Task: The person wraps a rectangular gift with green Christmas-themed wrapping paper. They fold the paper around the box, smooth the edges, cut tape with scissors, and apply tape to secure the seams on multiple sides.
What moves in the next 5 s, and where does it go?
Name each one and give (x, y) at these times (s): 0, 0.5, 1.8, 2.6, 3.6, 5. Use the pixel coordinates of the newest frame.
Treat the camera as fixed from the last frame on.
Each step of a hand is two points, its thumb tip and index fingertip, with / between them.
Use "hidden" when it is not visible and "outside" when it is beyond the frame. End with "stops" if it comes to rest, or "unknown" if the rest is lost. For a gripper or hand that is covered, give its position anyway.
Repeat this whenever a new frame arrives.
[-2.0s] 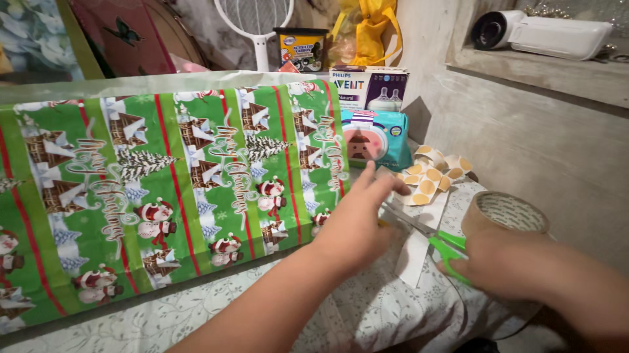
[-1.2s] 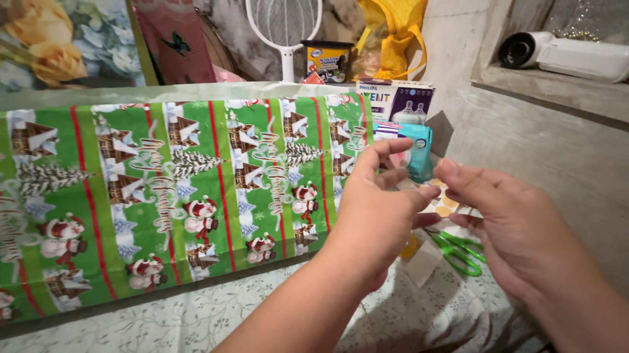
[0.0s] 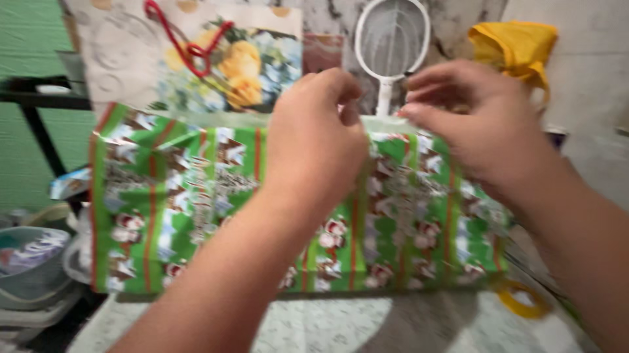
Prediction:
green Christmas wrapping paper around gift: (310, 216) (311, 208) (319, 212) (327, 207) (321, 204) (312, 209)
piece of clear tape: (383, 106) (363, 103) hidden hidden hidden hidden
left hand: (347, 105)/(353, 91) (310, 132)/(310, 100) (355, 172)/(342, 144) (350, 162)/(332, 149) (207, 135)/(228, 126) (77, 124)/(117, 134)
right hand: (407, 113)/(409, 88) (358, 114)/(371, 87) (356, 121)/(357, 77) (480, 142)/(475, 112) (319, 133)/(296, 85) (317, 150)/(277, 89)

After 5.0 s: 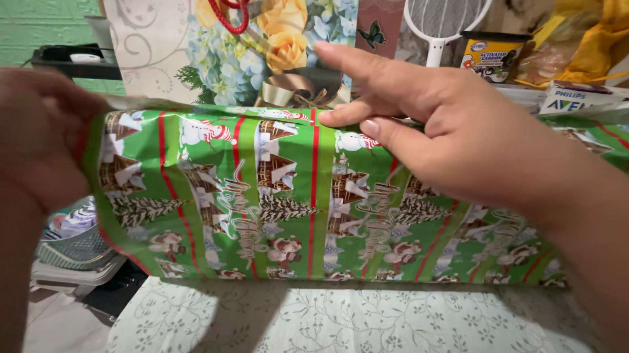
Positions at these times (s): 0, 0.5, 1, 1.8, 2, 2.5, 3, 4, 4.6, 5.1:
green Christmas wrapping paper around gift: (354, 196) (360, 200) (366, 196) stops
piece of clear tape: hidden hidden hidden (412, 55) (412, 83) (396, 95) (396, 115) (400, 123) (392, 124) (393, 123)
left hand: (88, 97)/(134, 107) (183, 54)/(174, 30) (344, 123)/(337, 116) (356, 137)/(342, 126) (347, 86)/(349, 112) (382, 103)/(366, 113) (357, 131)/(354, 130) (380, 112)/(356, 130) (382, 135)/(329, 119) (393, 121)/(331, 115)
right hand: (374, 130)/(326, 46) (398, 128)/(359, 37) (474, 127)/(474, 52) (449, 46)/(448, 68) (443, 69)/(458, 86) (419, 92)/(437, 104) (409, 109)/(442, 108) (405, 113)/(424, 121) (408, 119)/(445, 127) (396, 116)/(426, 125)

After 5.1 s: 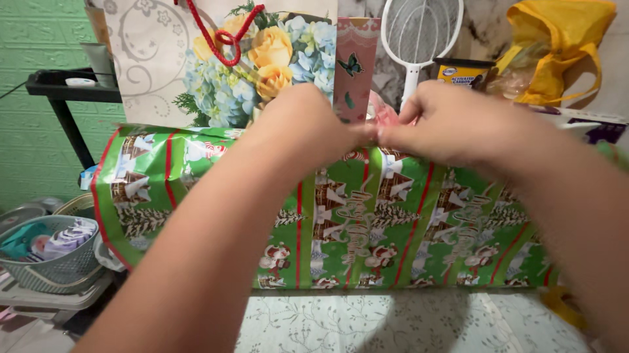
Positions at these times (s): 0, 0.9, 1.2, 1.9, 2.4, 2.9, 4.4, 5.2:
green Christmas wrapping paper around gift: (354, 208) (353, 209) (346, 207) (314, 209) (300, 207) (303, 207) (331, 207) (331, 207)
small yellow tape roll: (562, 306) (562, 306) (562, 306) (562, 306) (562, 306) (562, 306) outside (616, 112)
left hand: (373, 139)/(318, 134) (339, 145)/(338, 148) (332, 136)/(339, 136) (521, 168)/(500, 137) (531, 161)/(540, 138) (527, 162)/(534, 124) outside (584, 143)/(557, 110)
right hand: (376, 134)/(402, 142) (368, 146)/(364, 141) (450, 139)/(440, 135) (582, 122)/(561, 149) (555, 101)/(537, 130) (575, 130)/(566, 130) outside outside/(577, 94)

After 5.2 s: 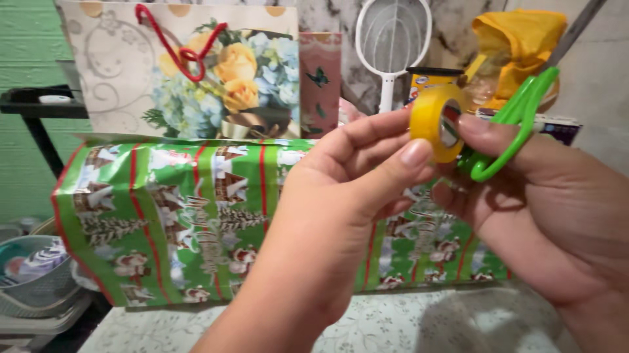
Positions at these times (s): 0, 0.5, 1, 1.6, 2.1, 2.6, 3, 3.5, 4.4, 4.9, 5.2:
green-handled scissors: (536, 90) (434, 99) (428, 97) (407, 128) (385, 150) (385, 177) (402, 165) (389, 171) (489, 202) (457, 201) (417, 155)
small yellow tape roll: (439, 123) (357, 138) (360, 147) (358, 162) (342, 176) (347, 187) (363, 172) (340, 192) (308, 211) (299, 219) (314, 216)
left hand: (419, 150)/(416, 121) (338, 159)/(329, 119) (302, 140)/(315, 111) (323, 158)/(333, 133) (302, 140)/(297, 144) (288, 133)/(273, 118) (265, 125)/(275, 114) (318, 143)/(326, 152) (333, 206)/(319, 136) (330, 209)/(316, 143) (293, 145)/(304, 137)
right hand: (474, 118)/(442, 105) (416, 128)/(395, 123) (418, 135)/(394, 132) (409, 144)/(385, 143) (389, 170)/(368, 178) (379, 190)/(355, 201) (397, 175)/(373, 185) (380, 187)/(356, 189) (564, 274)/(545, 227) (533, 254)/(510, 215) (428, 178)/(411, 164)

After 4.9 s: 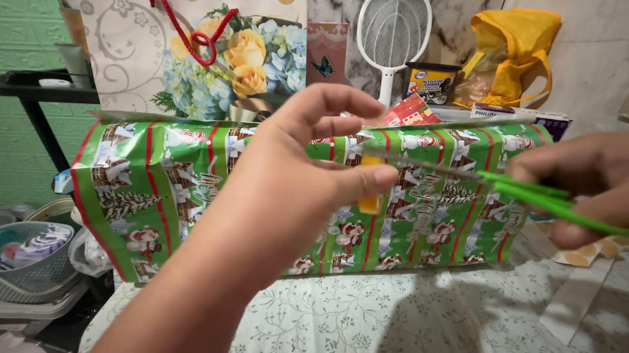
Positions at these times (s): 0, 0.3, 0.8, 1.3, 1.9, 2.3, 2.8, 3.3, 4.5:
green-handled scissors: (501, 183) (472, 134) (404, 155) (523, 185) (470, 190) (478, 267) (432, 281) stops
small yellow tape roll: (371, 182) (381, 182) (394, 189) (380, 196) (368, 217) hidden hidden hidden hidden
piece of clear tape: hidden hidden hidden hidden (376, 141) (380, 214) (395, 269) (458, 147) (472, 100)
left hand: (391, 178)/(378, 116) (359, 117)/(364, 112) (374, 124)/(371, 111) (386, 189)/(376, 100) (380, 216)/(386, 125) (332, 247)/(383, 208) (349, 283)/(396, 266) (453, 189)/(444, 130) (482, 131)/(458, 78)
right hand: (569, 241)/(545, 204) (469, 162)/(449, 149) (412, 183)/(393, 200) (546, 237)/(526, 212) (521, 239)/(511, 215) (505, 289)/(520, 287) (458, 296)/(451, 274) (518, 169)/(479, 172) (506, 108)/(474, 115)

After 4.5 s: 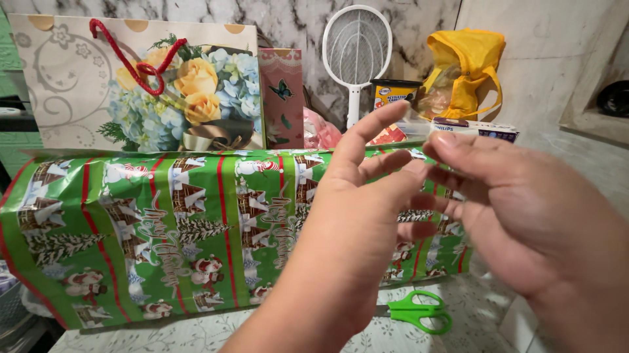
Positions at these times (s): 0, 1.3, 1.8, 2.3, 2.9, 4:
piece of clear tape: (418, 132) (402, 137) (408, 150) (400, 138) (389, 139) (394, 150)
left hand: (422, 166)/(402, 112) (384, 166)/(364, 171) (381, 167)/(381, 154) (383, 167)/(382, 129) (386, 169)/(373, 123) (378, 167)/(379, 150)
right hand: (453, 138)/(426, 144) (422, 110)/(414, 127) (420, 130)/(425, 151) (410, 134)/(416, 157) (404, 127)/(401, 144) (403, 138)/(405, 150)

